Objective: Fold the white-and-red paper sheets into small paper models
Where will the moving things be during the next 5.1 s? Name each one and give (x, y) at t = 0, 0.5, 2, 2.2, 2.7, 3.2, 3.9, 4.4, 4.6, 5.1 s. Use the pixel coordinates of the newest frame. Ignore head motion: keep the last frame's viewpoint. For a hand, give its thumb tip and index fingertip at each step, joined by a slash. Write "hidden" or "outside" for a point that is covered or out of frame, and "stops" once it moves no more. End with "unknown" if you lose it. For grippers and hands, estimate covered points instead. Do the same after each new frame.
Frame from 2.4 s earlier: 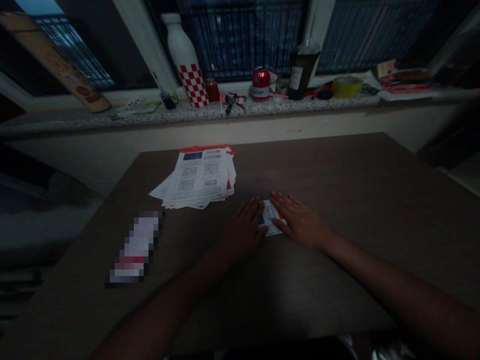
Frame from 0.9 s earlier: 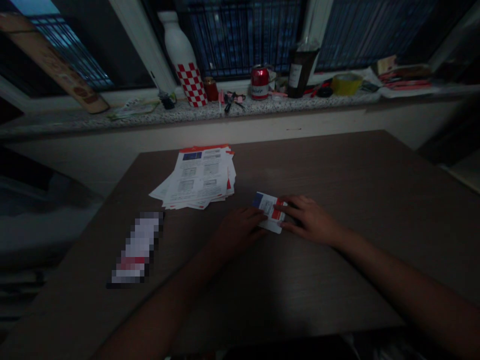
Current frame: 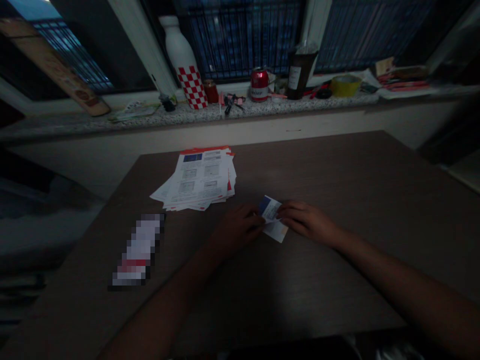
small folded printed paper: (272, 219) (273, 220) (277, 226) (279, 228) (269, 226) (270, 229) (271, 228) (273, 226) stops
left hand: (261, 229)/(264, 223) (260, 219)/(256, 220) (260, 215)/(258, 214) (266, 222)/(262, 213) (260, 215)/(259, 206) (263, 217)/(260, 210) (263, 216)/(262, 208) (259, 212)/(258, 207) (257, 210)/(254, 204) (252, 211)/(252, 210)
right hand: (283, 222)/(275, 221) (277, 207)/(279, 210) (276, 205)/(277, 202) (279, 204)/(282, 201) (276, 212)/(278, 206) (276, 211)/(279, 211) (278, 208)/(279, 212) (281, 205)/(282, 209) stops

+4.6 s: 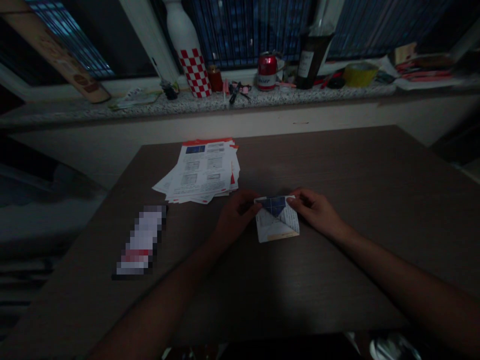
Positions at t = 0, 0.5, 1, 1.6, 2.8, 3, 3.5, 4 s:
right hand: (287, 199)/(288, 203) (287, 199)/(288, 202) (285, 201)/(288, 204) (285, 201)/(286, 206) (281, 204)/(278, 203) (280, 205)/(277, 202) (280, 205)/(281, 203) (280, 204)/(282, 203)

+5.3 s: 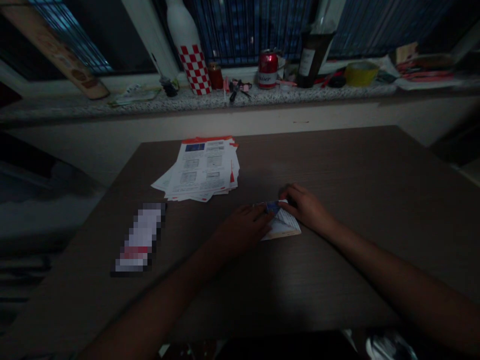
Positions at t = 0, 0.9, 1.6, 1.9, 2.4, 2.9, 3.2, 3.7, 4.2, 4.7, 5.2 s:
small folded printed paper: (277, 220) (278, 220) (278, 219) (276, 214) (275, 216) (270, 210) (273, 213) stops
left hand: (269, 228)/(275, 215) (267, 233)/(274, 216) (268, 233)/(272, 213) (272, 232)/(271, 212) (275, 233)/(272, 211) (273, 232)/(272, 215) (264, 221)/(268, 215) (264, 224)/(267, 207) (264, 225)/(266, 208) (263, 225)/(265, 208) (264, 226)/(271, 212)
right hand: (280, 202)/(282, 202) (280, 203)/(282, 202) (282, 198)/(280, 202) (283, 206)/(275, 192) (281, 223)/(270, 200) (281, 222)/(269, 204) (281, 222)/(268, 206) (283, 218)/(273, 203) stops

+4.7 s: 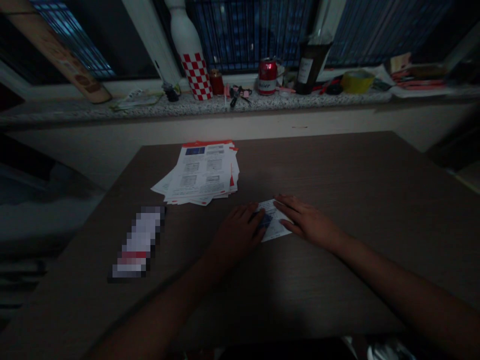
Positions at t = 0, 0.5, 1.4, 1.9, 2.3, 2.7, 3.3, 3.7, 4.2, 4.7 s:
small folded printed paper: (273, 219) (274, 219) (274, 219) (274, 218) (275, 217) (275, 216) (274, 211) stops
left hand: (263, 229)/(265, 212) (264, 230)/(270, 216) (265, 231)/(274, 217) (271, 234)/(274, 216) (272, 240)/(276, 221) (271, 241)/(276, 220) (268, 233)/(273, 216) (266, 233)/(271, 218) (264, 232)/(268, 214) (262, 238)/(270, 219)
right hand: (282, 222)/(272, 204) (283, 222)/(271, 207) (283, 220)/(273, 201) (277, 208)/(275, 204) (272, 201)/(273, 204) (271, 191)/(271, 193) (271, 189)/(271, 190) (270, 205)/(271, 202) (274, 215)/(268, 209) (285, 244)/(269, 225)

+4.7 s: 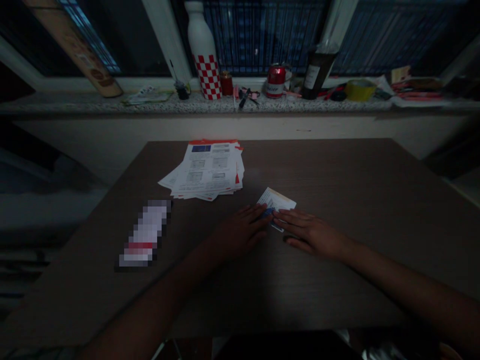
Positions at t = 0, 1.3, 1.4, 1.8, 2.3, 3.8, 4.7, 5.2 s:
small folded printed paper: (275, 207) (275, 209) (274, 212) (272, 213) (275, 216) (276, 221) (271, 217) (268, 194)
left hand: (265, 235)/(272, 217) (264, 229)/(271, 215) (263, 229)/(270, 216) (265, 229)/(271, 215) (266, 231)/(270, 215) (266, 213)/(273, 202) (262, 210)/(262, 200) (257, 197)/(251, 198)
right hand: (287, 242)/(272, 223) (288, 238)/(274, 221) (287, 234)/(273, 214) (284, 230)/(271, 213) (285, 229)/(275, 211) (288, 217)/(278, 209) (291, 213)/(286, 199) (290, 211)/(288, 203)

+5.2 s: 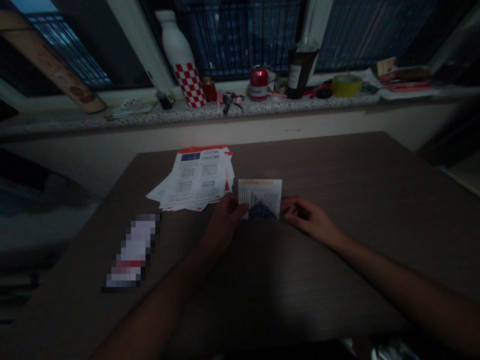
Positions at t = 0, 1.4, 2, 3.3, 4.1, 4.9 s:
small folded printed paper: (259, 199) (271, 220) (270, 211) (269, 210) (278, 221) (279, 219)
left hand: (248, 204)/(242, 204) (259, 236)/(263, 224) (261, 227)/(264, 225) (260, 210)/(261, 211) (262, 219)/(263, 216) (262, 214)/(261, 208)
right hand: (283, 216)/(281, 207) (289, 230)/(277, 218) (287, 220)/(283, 222) (273, 208)/(270, 197) (277, 222)/(277, 208) (281, 208)/(283, 207)

